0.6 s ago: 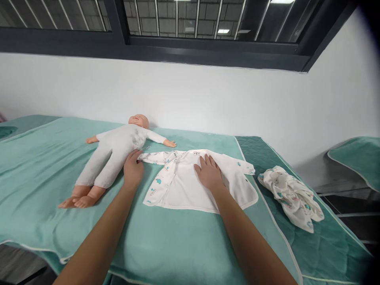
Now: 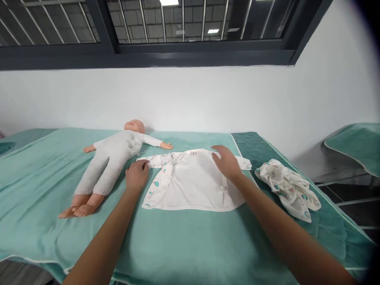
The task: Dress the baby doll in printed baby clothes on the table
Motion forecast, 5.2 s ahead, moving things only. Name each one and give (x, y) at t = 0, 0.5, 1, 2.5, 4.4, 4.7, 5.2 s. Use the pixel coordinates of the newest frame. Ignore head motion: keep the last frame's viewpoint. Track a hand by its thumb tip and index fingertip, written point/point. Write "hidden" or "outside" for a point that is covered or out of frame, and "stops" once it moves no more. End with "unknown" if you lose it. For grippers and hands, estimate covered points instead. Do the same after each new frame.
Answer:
baby doll with white cloth body: (117, 148) (117, 148) (117, 148) (117, 148) (199, 164) (197, 164) (202, 162)
white printed baby shirt: (193, 182) (195, 181) (197, 182) (198, 181) (167, 181) (173, 189) (172, 189)
left hand: (146, 165)/(148, 162) (147, 164)/(148, 162) (148, 165)/(150, 163) (139, 196)/(143, 188) (190, 165)/(187, 161) (171, 164)/(172, 161) (170, 161)/(169, 162)
right hand: (215, 155)/(212, 149) (231, 155)/(228, 150) (172, 158)/(174, 153) (168, 167)/(163, 161) (201, 136)/(204, 134) (188, 133)/(190, 130) (166, 153)/(172, 150)

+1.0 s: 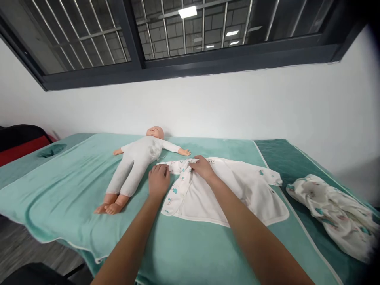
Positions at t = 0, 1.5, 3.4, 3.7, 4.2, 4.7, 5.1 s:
baby doll with white cloth body: (141, 152) (141, 152) (219, 172) (217, 173) (222, 171) (229, 169) (230, 170)
white printed baby shirt: (217, 192) (219, 191) (186, 188) (192, 197) (190, 196) (191, 187) (192, 188)
left hand: (167, 169)/(169, 168) (160, 200)/(164, 193) (210, 175)/(207, 168) (190, 170)/(190, 167) (189, 167)/(187, 168) (177, 158)/(178, 159) (180, 159)/(180, 160)
right hand: (190, 164)/(193, 159) (187, 173)/(182, 167) (221, 144)/(225, 141) (208, 140)/(210, 136) (185, 158)/(191, 155) (190, 159)/(197, 156) (194, 164)/(198, 160)

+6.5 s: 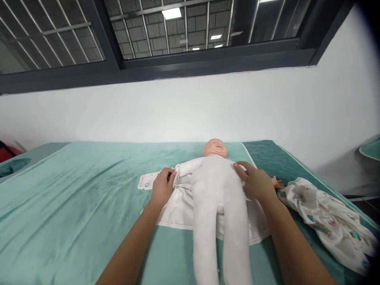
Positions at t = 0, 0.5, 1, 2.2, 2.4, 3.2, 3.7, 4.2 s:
baby doll with white cloth body: (217, 182) (205, 178) (199, 183) (205, 187) (209, 189) (204, 186) (199, 186) (200, 187)
white printed baby shirt: (182, 202) (178, 201) (174, 196) (192, 202) (238, 214) (236, 207) (236, 197) (242, 190)
left hand: (174, 173)/(175, 175) (186, 152)/(185, 156) (173, 173)/(172, 172) (211, 155)/(211, 151) (247, 163)/(245, 153) (227, 166)/(229, 161) (225, 170)/(225, 168) (219, 169)/(220, 168)
right hand: (237, 166)/(236, 165) (225, 169)/(222, 161) (219, 178)/(213, 166) (217, 177)/(213, 164) (218, 177)/(211, 167) (236, 176)/(243, 177) (258, 159)/(262, 166) (262, 155)/(246, 156)

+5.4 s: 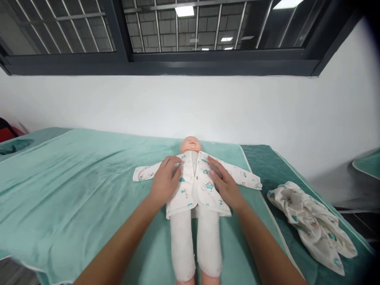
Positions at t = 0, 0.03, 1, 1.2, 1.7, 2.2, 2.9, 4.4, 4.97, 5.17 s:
baby doll with white cloth body: (194, 186) (194, 186) (194, 186) (194, 186) (194, 186) (194, 186) (194, 186) (194, 186) (201, 168) (202, 165)
white printed baby shirt: (196, 184) (195, 184) (193, 181) (194, 181) (194, 181) (194, 182) (195, 183) (195, 183) (201, 163) (203, 161)
left hand: (180, 167)/(183, 163) (178, 171)/(181, 165) (163, 185)/(166, 183) (166, 186)/(169, 185) (166, 190)/(169, 191) (168, 225)/(171, 213) (145, 208)/(146, 198) (154, 186)/(156, 182) (185, 164)/(188, 158) (188, 159)/(192, 153)
right hand: (212, 171)/(209, 159) (209, 172)/(206, 159) (224, 219)/(218, 204) (227, 218)/(225, 203) (230, 215)/(225, 205) (221, 219)/(222, 201) (237, 214)/(236, 200) (223, 176)/(221, 182) (220, 159)/(220, 161) unknown

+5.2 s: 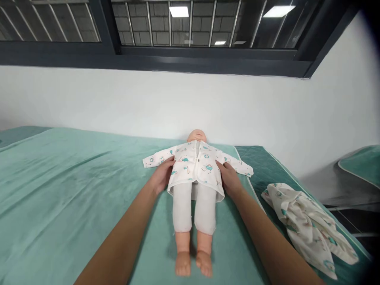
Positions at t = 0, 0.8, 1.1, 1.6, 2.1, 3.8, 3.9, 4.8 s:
white printed baby shirt: (196, 165) (199, 166) (198, 164) (211, 163) (222, 174) (230, 179) (230, 176) (163, 184)
white printed baby pants: (308, 224) (308, 224) (308, 224) (308, 224) (308, 224) (308, 224) (308, 224) (226, 198)
left hand: (180, 163)/(184, 155) (178, 164)/(178, 160) (198, 187)/(198, 173) (161, 159)/(161, 162) (172, 163)/(171, 163) (174, 163)/(173, 177) (173, 163)/(173, 176) (223, 245)/(206, 183)

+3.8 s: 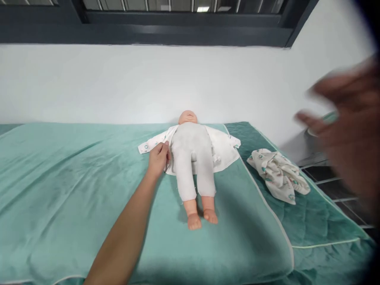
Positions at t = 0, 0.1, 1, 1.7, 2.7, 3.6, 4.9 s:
white printed baby shirt: (218, 150) (219, 147) (255, 189) stops
white printed baby pants: (278, 173) (278, 173) (220, 166) (225, 173) hidden hidden (194, 266)
left hand: (167, 143)/(168, 156) (167, 143)/(168, 155) (216, 189)/(199, 149) unknown

